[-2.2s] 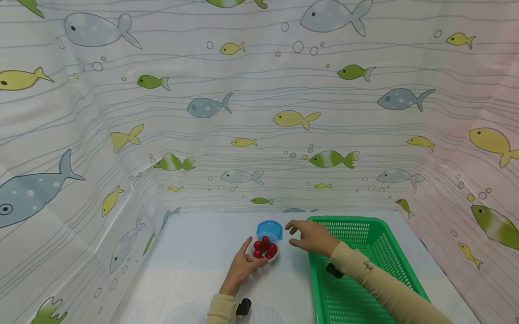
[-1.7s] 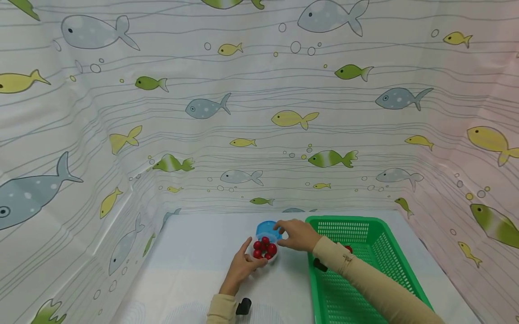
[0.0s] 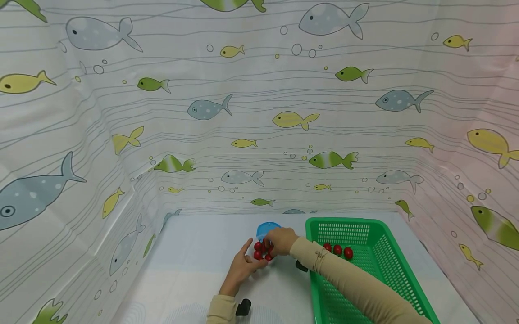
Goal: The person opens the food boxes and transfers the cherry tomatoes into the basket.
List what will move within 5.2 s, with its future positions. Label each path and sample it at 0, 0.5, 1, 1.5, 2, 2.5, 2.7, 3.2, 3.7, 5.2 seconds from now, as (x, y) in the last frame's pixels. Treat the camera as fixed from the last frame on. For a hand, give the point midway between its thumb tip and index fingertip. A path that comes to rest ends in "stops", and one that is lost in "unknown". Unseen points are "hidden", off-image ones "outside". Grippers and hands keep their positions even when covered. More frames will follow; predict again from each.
red cherry tomato: (272, 249) (271, 245) (275, 237) (287, 233) (303, 234) (319, 233) (322, 238) (324, 253) (324, 260) hidden
right hand: (264, 254) (264, 248) (266, 241) (279, 236) (297, 236) (312, 236) (316, 241) (319, 255) (319, 262) (288, 233)

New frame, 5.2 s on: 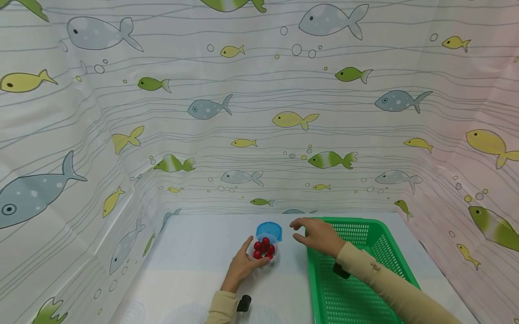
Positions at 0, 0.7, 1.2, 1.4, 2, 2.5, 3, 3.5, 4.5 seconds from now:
red cherry tomato: (266, 241) (266, 241) (266, 241) (266, 241) (266, 241) (266, 242) (265, 242) (264, 239) (287, 226)
right hand: (287, 233) (267, 230) (261, 237) (260, 239) (259, 242) (260, 244) (259, 246) (258, 243) (281, 230)

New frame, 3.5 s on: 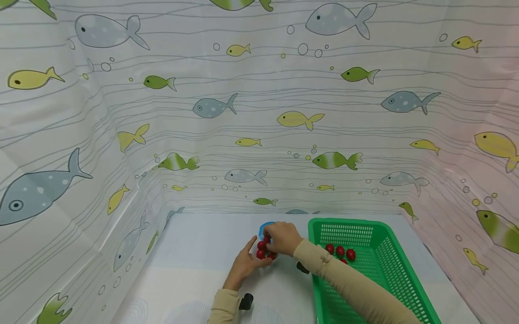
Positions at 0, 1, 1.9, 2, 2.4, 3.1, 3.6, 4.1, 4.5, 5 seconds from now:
red cherry tomato: (268, 238) (290, 226) (326, 236) (326, 240) (327, 258) (327, 263) (326, 265) (326, 265) (326, 265) hidden
right hand: (261, 243) (284, 231) (320, 240) (321, 243) (321, 261) (322, 267) (319, 257) (306, 233) (289, 231) (272, 227)

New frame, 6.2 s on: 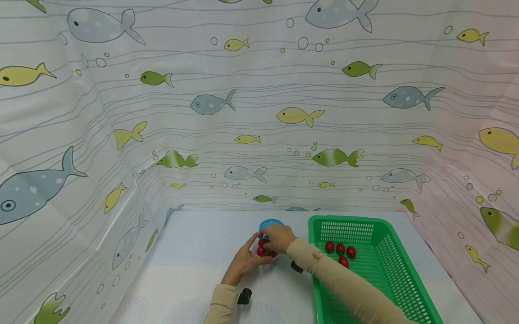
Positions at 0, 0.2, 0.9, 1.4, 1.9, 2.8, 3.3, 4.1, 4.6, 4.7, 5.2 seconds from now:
red cherry tomato: (261, 243) (262, 243) (260, 243) (262, 240) (266, 232) (283, 225) (302, 225) (330, 243) (331, 252) (331, 254) (330, 257)
right hand: (257, 244) (256, 245) (255, 244) (258, 242) (261, 235) (279, 228) (298, 228) (327, 246) (329, 255) stops

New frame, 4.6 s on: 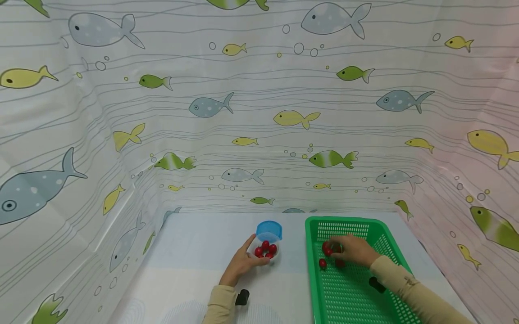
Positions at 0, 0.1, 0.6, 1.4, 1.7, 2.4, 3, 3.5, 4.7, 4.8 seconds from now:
right hand: (325, 254) (325, 257) (326, 257) (311, 235) (299, 231) (270, 232) (258, 241) (254, 248) (252, 255) (252, 255)

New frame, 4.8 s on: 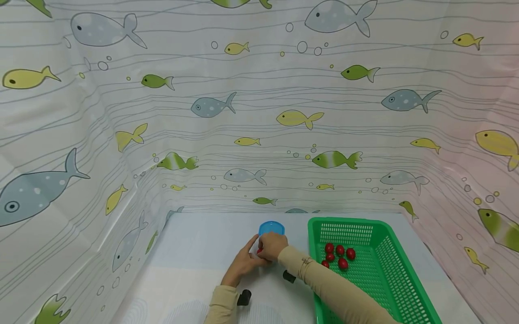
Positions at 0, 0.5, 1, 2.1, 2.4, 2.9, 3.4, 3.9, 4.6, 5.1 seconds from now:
red cherry tomato: (261, 250) (261, 249) (263, 246) (280, 235) (289, 231) (317, 236) (332, 256) (335, 266) (339, 270) hidden
right hand: (254, 256) (254, 253) (256, 249) (273, 237) (282, 233) (310, 238) (327, 259) (330, 270) (297, 240) (269, 244)

